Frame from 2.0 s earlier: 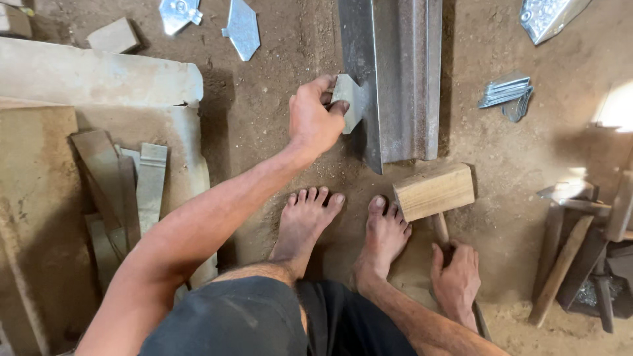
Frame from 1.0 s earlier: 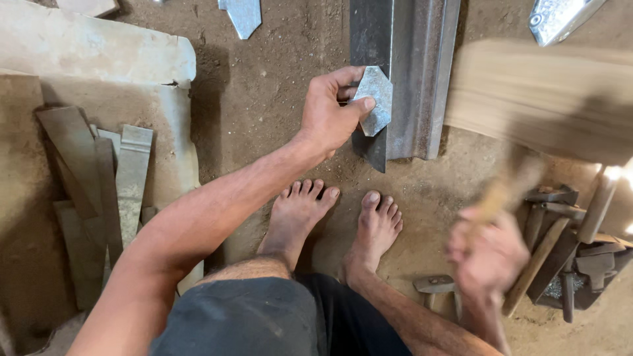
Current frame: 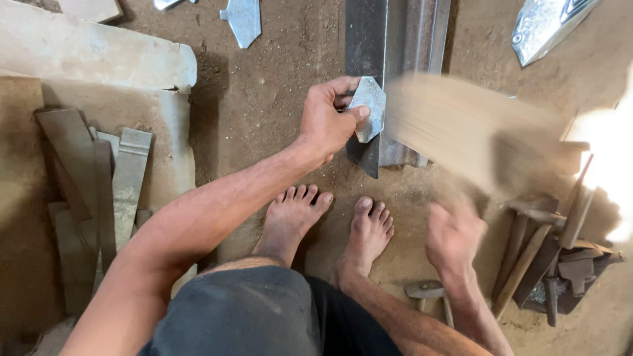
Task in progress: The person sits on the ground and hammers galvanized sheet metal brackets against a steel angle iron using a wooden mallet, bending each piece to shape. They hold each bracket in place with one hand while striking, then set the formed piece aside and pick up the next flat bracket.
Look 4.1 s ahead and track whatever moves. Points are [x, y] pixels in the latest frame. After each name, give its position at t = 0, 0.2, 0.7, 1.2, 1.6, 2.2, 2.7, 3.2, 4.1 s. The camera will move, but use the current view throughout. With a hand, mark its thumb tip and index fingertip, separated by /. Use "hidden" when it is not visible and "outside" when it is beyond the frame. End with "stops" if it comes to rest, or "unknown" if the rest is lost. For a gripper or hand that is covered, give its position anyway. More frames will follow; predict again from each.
wooden mallet: [470, 143] [593, 269] [585, 280] [547, 127] [556, 191] [573, 224] [497, 131] [474, 191] [473, 190]
galvanized sheet metal bracket: [369, 108] [368, 109] [367, 108] [369, 105] [369, 107] [368, 107] [370, 109] [389, 197] [373, 97]
left hand: [366, 110]/[371, 85] [365, 112]/[369, 88] [365, 110]/[366, 87] [373, 108]/[370, 97] [373, 107]/[369, 97] [372, 108]/[370, 96] [377, 106]/[373, 96] [384, 202]/[403, 173] [362, 93]/[365, 83]
right hand: [447, 208]/[445, 199] [550, 268]/[538, 240] [543, 267]/[498, 252] [475, 217]/[468, 213] [450, 208]/[442, 223] [532, 225]/[489, 217] [456, 206]/[433, 217] [389, 211]/[391, 203] [439, 246]/[451, 243]

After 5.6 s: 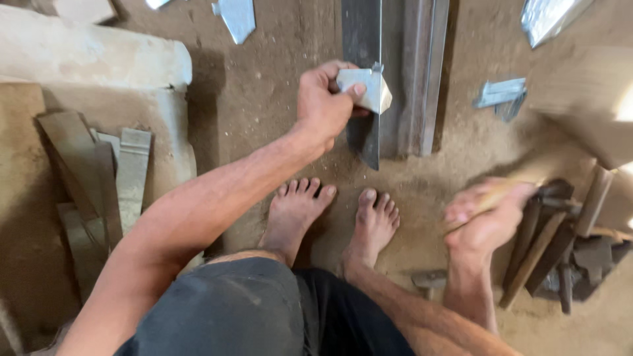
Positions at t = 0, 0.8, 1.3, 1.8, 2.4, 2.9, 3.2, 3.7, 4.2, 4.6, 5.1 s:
wooden mallet: [574, 119] [462, 172] [447, 165] [491, 190] [548, 242] [508, 74] [510, 74] [607, 286] [534, 100] [502, 99] [489, 115]
galvanized sheet metal bracket: [366, 88] [401, 121] [393, 153] [376, 95] [376, 96] [372, 97] [372, 98] [374, 96] [367, 79] [364, 82] [354, 88]
left hand: [362, 86]/[362, 76] [384, 128]/[393, 116] [380, 156]/[387, 149] [367, 97]/[371, 98] [367, 96]/[371, 99] [367, 101]/[368, 100] [369, 99]/[367, 96] [372, 97]/[373, 91] [367, 84]/[356, 80] [363, 83]/[353, 82] [352, 92]/[345, 86]
right hand: [497, 187]/[463, 194] [456, 230]/[483, 226] [406, 192]/[413, 179] [465, 250]/[464, 245] [485, 215]/[473, 210] [471, 164]/[448, 185] [471, 162]/[446, 182] [575, 276]/[528, 272] [483, 198]/[468, 207] [459, 172]/[451, 177] [467, 198]/[440, 218]

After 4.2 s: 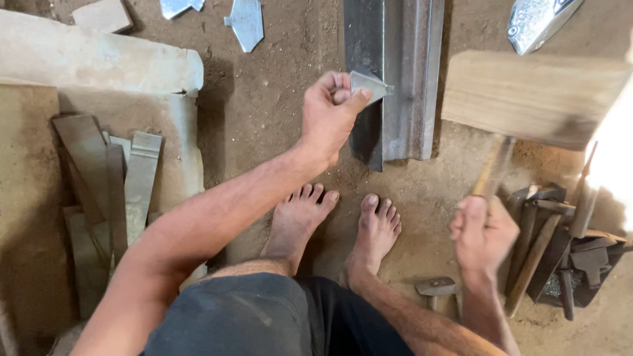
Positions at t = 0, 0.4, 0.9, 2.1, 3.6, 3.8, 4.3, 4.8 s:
wooden mallet: [524, 107] [495, 105] [482, 123] [462, 181] [497, 190] [475, 145] [457, 108] [471, 108]
galvanized sheet metal bracket: [368, 88] [365, 92] [356, 97] [287, 122] stops
galvanized sheet metal bracket: [245, 23] [245, 23] [245, 23] [383, 204] [355, 99] [368, 102] stops
left hand: [367, 94]/[357, 90] [363, 93]/[353, 92] [353, 102]/[347, 96] [382, 212]/[389, 189] [352, 98]/[355, 81] [363, 104]/[369, 87] [366, 101]/[370, 82] [368, 100]/[370, 81]
right hand: [481, 201]/[467, 211] [459, 175]/[451, 181] [465, 204]/[440, 224] [353, 235]/[390, 168] [466, 256]/[487, 240] [449, 224]/[441, 218] [443, 195]/[425, 201] [452, 194]/[445, 198]

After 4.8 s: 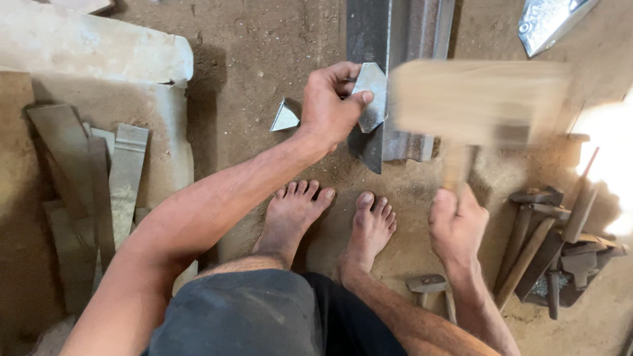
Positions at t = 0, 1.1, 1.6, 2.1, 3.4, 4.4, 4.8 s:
wooden mallet: [475, 109] [602, 209] [557, 122] [577, 111] [467, 174] [527, 266] [538, 261]
galvanized sheet metal bracket: [371, 97] [368, 100] [368, 95] [370, 96] [394, 173] [370, 86] [367, 89]
left hand: [368, 94]/[372, 74] [367, 99]/[371, 82] [373, 95]/[372, 81] [373, 102]/[369, 86] [384, 176]/[390, 161] [366, 79]/[365, 70] [362, 83]/[362, 75]
right hand: [448, 194]/[442, 197] [533, 205]/[511, 208] [498, 214]/[470, 220] [503, 193]/[456, 195] [394, 195]/[392, 186] [533, 279]/[532, 267] [534, 276]/[525, 272]

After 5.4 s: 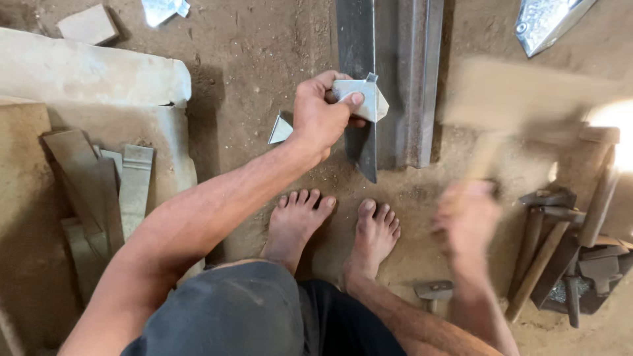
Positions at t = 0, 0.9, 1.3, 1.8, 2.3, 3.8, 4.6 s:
wooden mallet: [514, 107] [456, 188] [444, 186] [437, 198] [529, 104] [488, 84] [536, 127]
galvanized sheet metal bracket: [362, 99] [400, 153] [408, 182] [372, 105] [371, 106] [368, 108] [357, 95]
left hand: [359, 96]/[359, 88] [382, 153]/[394, 144] [397, 188]/[401, 170] [364, 110]/[367, 113] [365, 109]/[367, 111] [368, 114]/[368, 108] [359, 97]/[350, 93]
right hand: [487, 185]/[462, 194] [449, 234]/[474, 230] [411, 198]/[413, 192] [445, 249]/[456, 248] [469, 206]/[455, 202] [454, 174]/[443, 189] [478, 215]/[466, 216]

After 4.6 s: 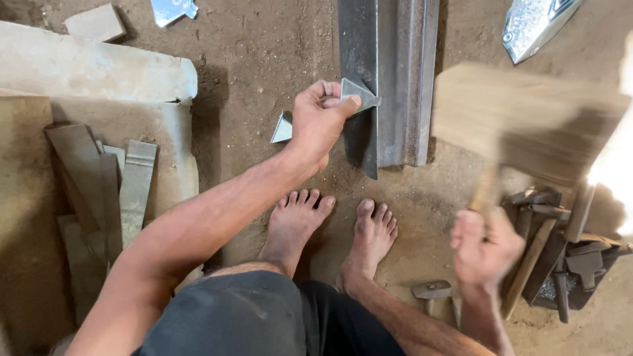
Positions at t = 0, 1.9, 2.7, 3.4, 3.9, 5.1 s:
wooden mallet: [524, 129] [466, 190] [465, 193] [528, 178] [437, 122] hidden
galvanized sheet metal bracket: [358, 96] [288, 130] stops
galvanized sheet metal bracket: hidden outside [254, 30] [345, 115] [363, 114] [364, 116]
galvanized sheet metal bracket: [172, 11] outside [218, 22] [237, 43] stops
left hand: [358, 100]/[349, 96] outside [246, 38]/[234, 7] [345, 117]/[341, 100] [363, 118]/[365, 99] [364, 118]/[367, 101]
right hand: [472, 213]/[460, 215] [430, 238]/[435, 245] [428, 239]/[435, 247] [456, 245]/[458, 241] [434, 210]/[414, 218] [544, 294]/[526, 278]

